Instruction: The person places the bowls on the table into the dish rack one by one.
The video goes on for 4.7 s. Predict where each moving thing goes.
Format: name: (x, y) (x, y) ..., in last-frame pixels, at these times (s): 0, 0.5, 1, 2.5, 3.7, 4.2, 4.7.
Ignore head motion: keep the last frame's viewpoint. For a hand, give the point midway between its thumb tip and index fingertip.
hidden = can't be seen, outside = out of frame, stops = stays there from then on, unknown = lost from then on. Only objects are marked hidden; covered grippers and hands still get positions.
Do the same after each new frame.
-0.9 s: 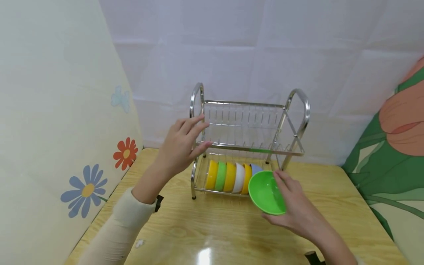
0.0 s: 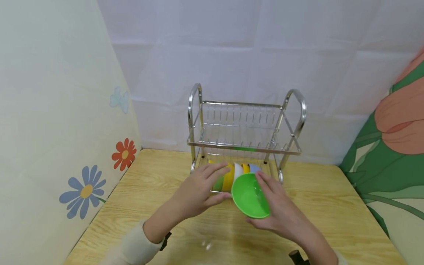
green plastic bowl: (251, 195) (248, 196) (242, 198) (235, 193) (243, 194) (247, 200) (249, 203)
left hand: (233, 183) (240, 200) (240, 202) (233, 197) (242, 198) (250, 203) (252, 207)
right hand: (254, 198) (250, 198) (245, 201) (258, 191) (251, 179) (247, 187) (250, 188)

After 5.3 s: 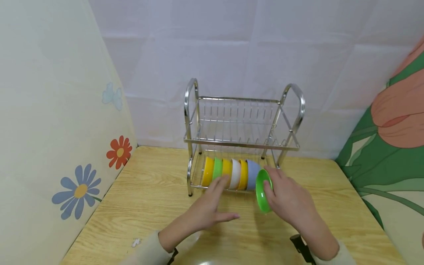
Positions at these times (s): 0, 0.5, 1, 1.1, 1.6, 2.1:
green plastic bowl: (265, 191) (270, 184) (271, 179) (270, 178) (267, 178) hidden
left hand: (237, 196) (222, 178) (210, 157) (206, 150) (199, 123) unknown
right hand: (267, 175) (273, 168) (273, 164) (273, 164) (268, 164) unknown

